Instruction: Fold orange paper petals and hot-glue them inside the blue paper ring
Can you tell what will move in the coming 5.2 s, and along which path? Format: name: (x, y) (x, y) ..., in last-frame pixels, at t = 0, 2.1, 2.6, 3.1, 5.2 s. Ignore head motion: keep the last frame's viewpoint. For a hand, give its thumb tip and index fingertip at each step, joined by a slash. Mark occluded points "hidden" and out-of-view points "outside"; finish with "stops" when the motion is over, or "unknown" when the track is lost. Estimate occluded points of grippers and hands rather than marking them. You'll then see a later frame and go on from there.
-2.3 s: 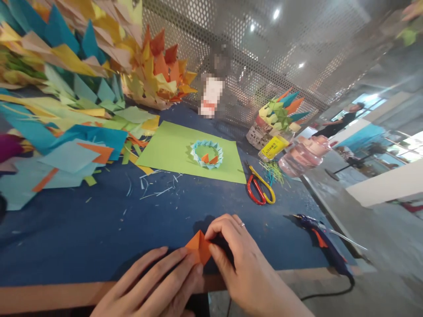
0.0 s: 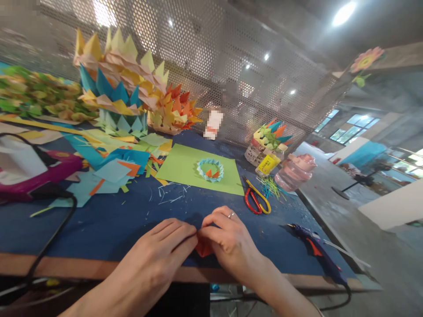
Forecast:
folded orange paper petal: (204, 246) (204, 237) (205, 237) (203, 239) (202, 241)
right hand: (207, 231)/(200, 242) (213, 242)/(212, 248) (213, 239)/(211, 234) (208, 230)/(206, 227) (213, 239)/(207, 241)

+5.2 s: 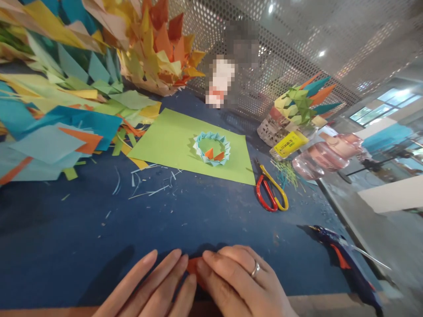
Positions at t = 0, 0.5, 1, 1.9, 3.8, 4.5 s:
folded orange paper petal: (194, 266) (202, 270) (207, 275) (208, 274) (207, 272) (204, 285)
right hand: (211, 264)/(202, 265) (218, 259)/(210, 259) (228, 280)/(218, 282) (224, 285)/(217, 288) (230, 274)/(219, 245) (210, 276)/(219, 283)

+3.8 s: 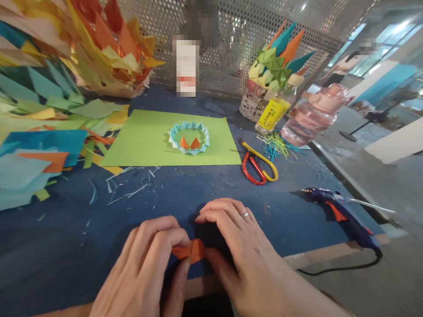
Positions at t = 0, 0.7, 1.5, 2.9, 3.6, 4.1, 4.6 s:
folded orange paper petal: (191, 251) (188, 263) (195, 248) (195, 244) (193, 242) (195, 245) (199, 249)
left hand: (178, 251)/(185, 245) (173, 272)/(179, 274) (199, 310)/(205, 279) unknown
right hand: (217, 249)/(201, 225) (192, 254)/(202, 258) (212, 256)/(199, 263) (197, 251)/(201, 252) (200, 247)/(201, 249) (205, 239)/(199, 239) (211, 216)/(210, 216)

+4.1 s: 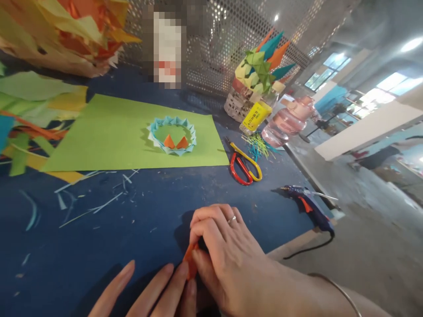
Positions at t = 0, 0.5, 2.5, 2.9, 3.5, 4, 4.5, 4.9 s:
folded orange paper petal: (190, 258) (194, 261) (194, 257) (200, 300) (201, 273) (184, 219) (160, 177) (153, 183)
dark blue hot glue gun: (309, 203) (309, 203) (309, 203) (309, 203) (310, 202) (330, 203) (262, 182) (238, 181)
right hand: (201, 250)/(194, 251) (206, 224)/(205, 224) (193, 239)/(198, 229) (212, 228)/(201, 225) (334, 224)/(330, 223) (343, 228)/(328, 219) (254, 222)/(261, 201) (229, 210)/(240, 192)

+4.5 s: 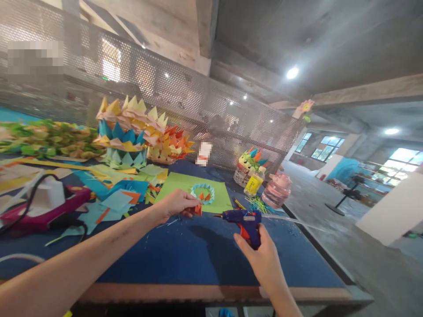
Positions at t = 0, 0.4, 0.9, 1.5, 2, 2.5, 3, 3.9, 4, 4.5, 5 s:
dark blue hot glue gun: (248, 222) (233, 220) (226, 222) (223, 224) (223, 224) (223, 223) (222, 223) (222, 223) (221, 223) (228, 224) (300, 238)
left hand: (203, 203)/(203, 207) (200, 204)/(200, 209) (199, 208)/(198, 215) (199, 207)/(197, 214) (199, 208)/(197, 215) (198, 207)/(195, 214) (198, 206)/(196, 212) (201, 207)/(200, 214) (201, 206)/(199, 212) stops
right hand: (238, 234)/(245, 229) (226, 228)/(233, 223) (224, 229)/(231, 220) (227, 233)/(226, 225) (227, 233)/(227, 227) (227, 233)/(226, 227) (227, 234)/(226, 228) (226, 235)/(225, 228) (226, 235)/(226, 228) (228, 236)/(229, 228) (295, 245)/(302, 246)

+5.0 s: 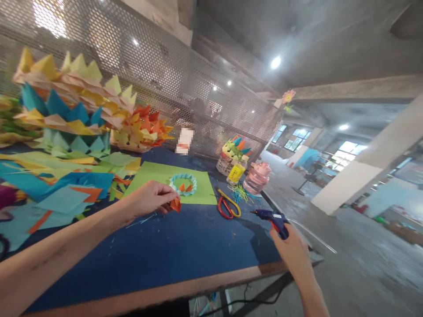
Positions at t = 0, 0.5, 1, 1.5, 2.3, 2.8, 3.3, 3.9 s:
folded orange paper petal: (175, 204) (178, 205) (181, 203) (184, 203) (180, 204) (178, 204) (179, 203) (183, 200)
dark blue hot glue gun: (277, 221) (271, 230) stops
left hand: (182, 198)/(179, 203) (187, 197)/(183, 205) (188, 193)/(185, 204) (186, 203)/(185, 202) (183, 203)/(182, 202) (186, 202)/(177, 204) (188, 196)/(180, 202) (186, 187)/(182, 201)
right hand: (272, 227)/(277, 227) (221, 218)/(219, 213) (181, 210)/(180, 212) (181, 209)/(180, 212) (183, 202)/(181, 212) (180, 206)/(177, 211) (182, 205)/(180, 211) (194, 206)/(188, 207)

